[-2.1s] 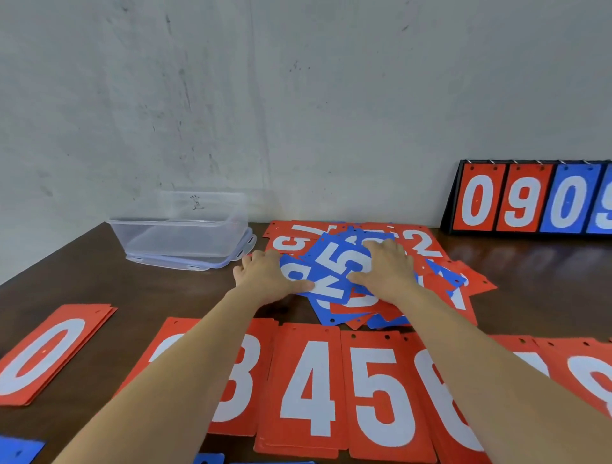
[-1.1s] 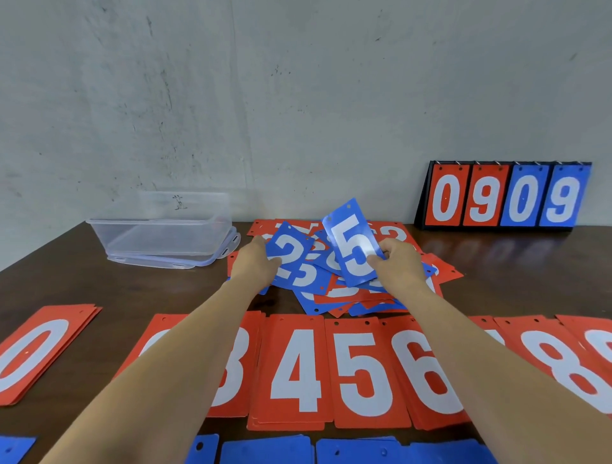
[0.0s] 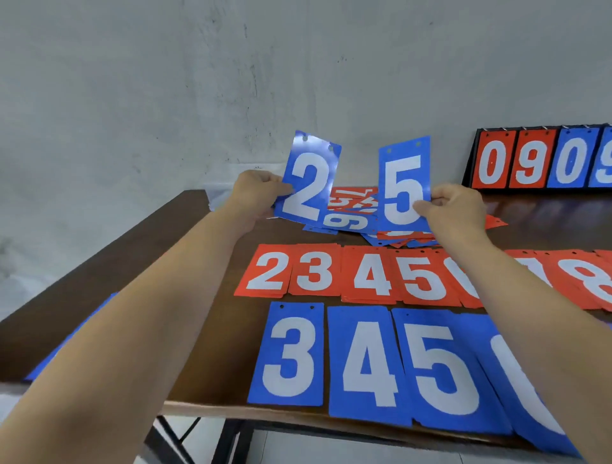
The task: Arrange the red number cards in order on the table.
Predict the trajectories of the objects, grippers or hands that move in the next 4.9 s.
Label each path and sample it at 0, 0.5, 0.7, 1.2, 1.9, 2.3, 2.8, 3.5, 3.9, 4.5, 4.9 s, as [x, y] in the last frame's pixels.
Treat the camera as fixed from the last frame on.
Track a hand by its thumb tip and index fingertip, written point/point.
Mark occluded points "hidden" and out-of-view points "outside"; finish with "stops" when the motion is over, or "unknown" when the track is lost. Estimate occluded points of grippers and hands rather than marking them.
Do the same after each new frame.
blue number 5 card: [404, 186] [362, 245] [344, 275] [358, 308] [436, 343] [431, 350] stops
blue number 2 card: [308, 180] [234, 276] [220, 318] [226, 346] [215, 354] stops
blue number 0 card: hidden hidden hidden hidden hidden hidden hidden [392, 212] [392, 212] [402, 205] [400, 178]
blue number 3 card: hidden [405, 205] [405, 205] [405, 205] [405, 205] [405, 205] [405, 205] [405, 205] [408, 199] [440, 196] [451, 176]
left hand: [290, 188]/[286, 193] [216, 282]/[212, 284] [198, 319]/[192, 304] [202, 343]/[191, 322] [282, 332]/[261, 297] [369, 365]/[346, 319] [396, 297]/[375, 259] [381, 215]/[367, 202] [404, 216]/[373, 201] [398, 216]/[378, 200] [380, 191]/[375, 189]
right hand: [415, 202]/[420, 202] [380, 265]/[393, 235] [364, 302]/[375, 270] [372, 342]/[392, 309] [472, 371]/[493, 339] [470, 376]/[483, 355] [449, 296]/[461, 273] [436, 210]/[448, 217] [396, 202]/[431, 192] [457, 203]/[461, 201] [462, 194]/[468, 195]

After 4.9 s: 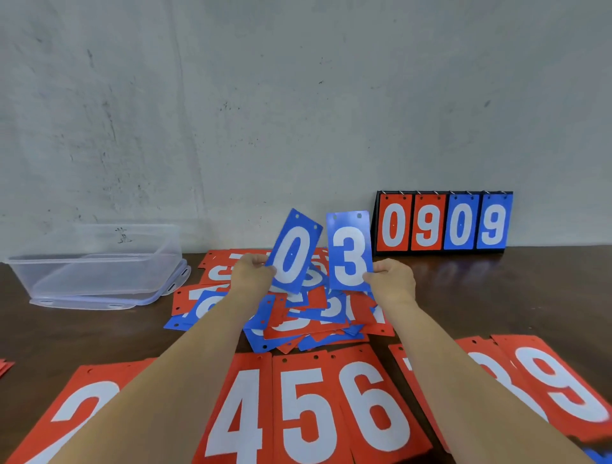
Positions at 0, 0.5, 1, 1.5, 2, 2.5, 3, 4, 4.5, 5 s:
blue number 0 card: [294, 252] [218, 258] [62, 286] outside outside outside outside outside stops
blue number 3 card: [349, 251] [311, 252] [234, 300] [123, 448] outside outside outside outside stops
blue number 6 card: [208, 305] [208, 305] [208, 305] [208, 305] [208, 305] [208, 305] [208, 305] [208, 305] [245, 309] [231, 290]
blue number 3 card: hidden hidden hidden [293, 277] [293, 277] [293, 277] [293, 277] [293, 277] [295, 269] [305, 257]
left hand: [272, 267]/[268, 262] [198, 280]/[203, 281] [22, 322]/[36, 315] outside outside outside outside [180, 319]/[176, 292] [245, 318]/[233, 271] [231, 276]/[219, 268]
right hand: [362, 270]/[369, 271] [330, 281]/[331, 278] [252, 313]/[247, 317] outside outside outside outside [314, 324]/[326, 326] [291, 275]/[324, 261] [307, 277]/[332, 255]

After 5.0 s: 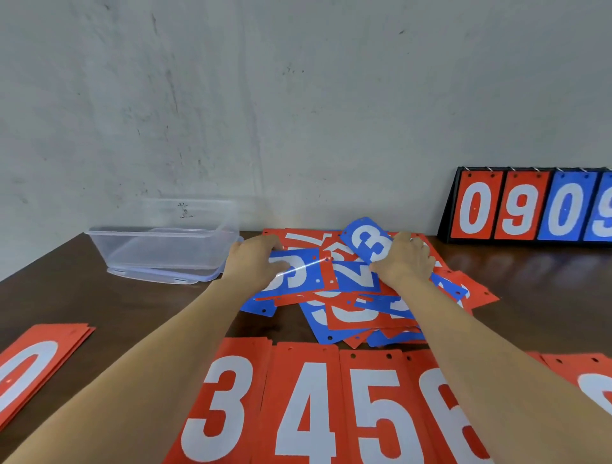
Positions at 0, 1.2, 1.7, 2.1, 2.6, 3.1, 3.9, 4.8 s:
blue number 6 card: [290, 273] [275, 231] [173, 297] [40, 439] outside outside outside outside
blue number 3 card: [369, 241] [369, 205] [260, 281] [113, 398] outside outside outside outside
left hand: [290, 258]/[278, 248] [258, 232]/[258, 234] [145, 292]/[144, 288] [37, 412]/[43, 413] outside outside outside outside/[232, 426]
right hand: [371, 263]/[400, 240] [391, 227]/[392, 240] [294, 310]/[287, 332] [150, 428]/outside outside outside outside outside

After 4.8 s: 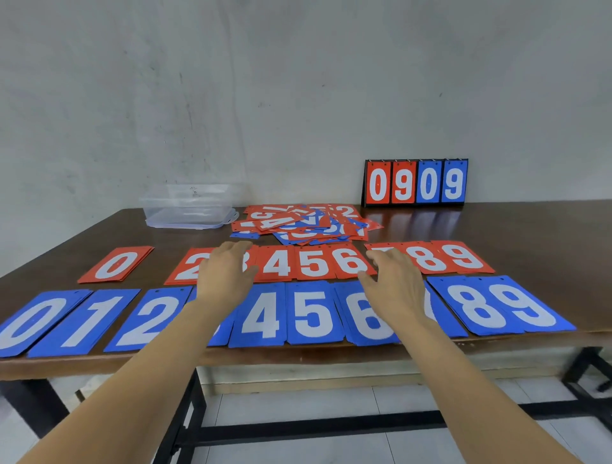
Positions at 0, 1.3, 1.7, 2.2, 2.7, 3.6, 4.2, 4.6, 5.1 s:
red number 4 card: [275, 223] [275, 223] [269, 218] [271, 207] [269, 195] [261, 179] [197, 216] [224, 240] [277, 246]
blue number 2 card: [311, 219] [311, 219] [321, 221] [322, 218] [313, 191] [249, 198] [158, 224] [150, 274] [157, 312]
left hand: [255, 262]/[247, 238] [277, 225]/[262, 209] [268, 220]/[256, 207] [260, 207]/[257, 207] [260, 203]/[263, 198] [240, 205]/[240, 204] [146, 225]/[150, 224] [138, 271]/[140, 269] [147, 304]/[140, 295]
right hand: [360, 265]/[371, 246] [301, 221]/[332, 218] [333, 222]/[346, 212] [321, 221]/[339, 208] [323, 191]/[323, 191] [261, 197]/[265, 196] [206, 219]/[205, 211] [235, 239]/[247, 221] [286, 244]/[299, 228]

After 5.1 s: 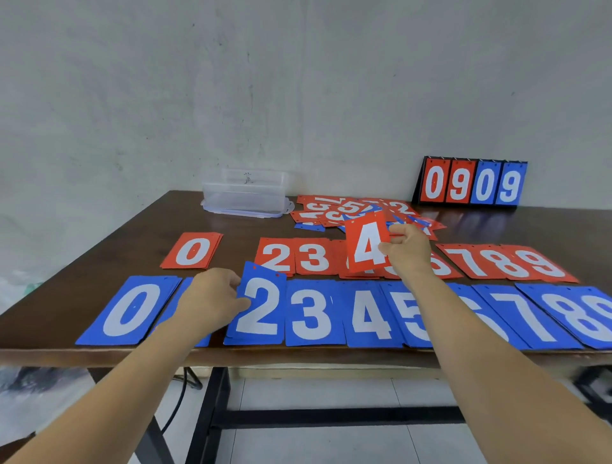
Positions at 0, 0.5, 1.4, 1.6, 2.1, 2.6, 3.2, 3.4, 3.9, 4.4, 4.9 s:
red number 4 card: [368, 243] [354, 256] [349, 263] stops
red number 5 card: [350, 207] [350, 207] [350, 207] [350, 207] [350, 207] [352, 207] [353, 199] [351, 190] [359, 200] [387, 237] [385, 257]
red number 7 card: hidden [377, 214] [377, 214] [377, 214] [377, 214] [382, 213] [402, 205] [414, 196] [428, 187] [469, 227] [460, 256]
left hand: [248, 296]/[239, 286] [249, 297]/[233, 263] [295, 246]/[290, 217] [307, 231]/[306, 214] [336, 211]/[329, 203] [355, 211]/[334, 199] [340, 194]/[338, 193] [339, 192]/[340, 193] [349, 209]/[350, 208] [383, 239]/[377, 242] [379, 254]/[370, 256]
right hand: [380, 242]/[391, 226] [367, 254]/[375, 238] [382, 232]/[387, 218] [399, 228]/[404, 216] [396, 214]/[404, 214] [374, 214]/[396, 211] [416, 205]/[418, 203] [425, 200]/[425, 200] [438, 194]/[438, 194] [485, 225]/[484, 226] [481, 255]/[483, 254]

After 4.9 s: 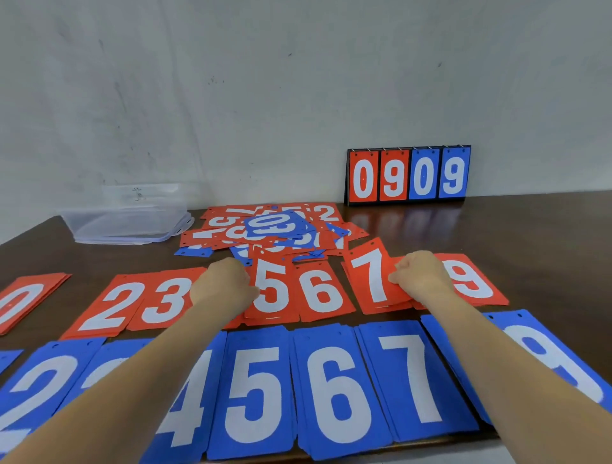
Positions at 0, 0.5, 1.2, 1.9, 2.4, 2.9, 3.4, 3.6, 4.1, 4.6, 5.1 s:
blue number 0 card: [271, 221] [271, 221] [271, 221] [271, 221] [268, 219] [276, 219] [262, 206] [259, 200] [257, 201] [312, 212] [359, 251]
blue number 9 card: [274, 231] [274, 231] [274, 231] [274, 231] [274, 231] [284, 229] [291, 212] [298, 204] [319, 199] [407, 221] [553, 321]
left hand: [256, 286]/[243, 291] [255, 289]/[243, 284] [286, 289]/[282, 271] [262, 249]/[260, 234] [260, 216]/[250, 200] [272, 225]/[259, 207] [250, 206]/[248, 204] [250, 204]/[246, 204] [250, 217]/[245, 204] [312, 228]/[302, 215] [365, 267]/[348, 251]
right hand: [391, 273]/[396, 271] [386, 274]/[397, 275] [332, 294]/[318, 282] [324, 247]/[323, 232] [279, 221]/[313, 221] [290, 230]/[317, 219] [318, 216]/[323, 224] [324, 207]/[324, 218] [341, 206]/[345, 200] [424, 193]/[431, 193] [548, 281]/[540, 284]

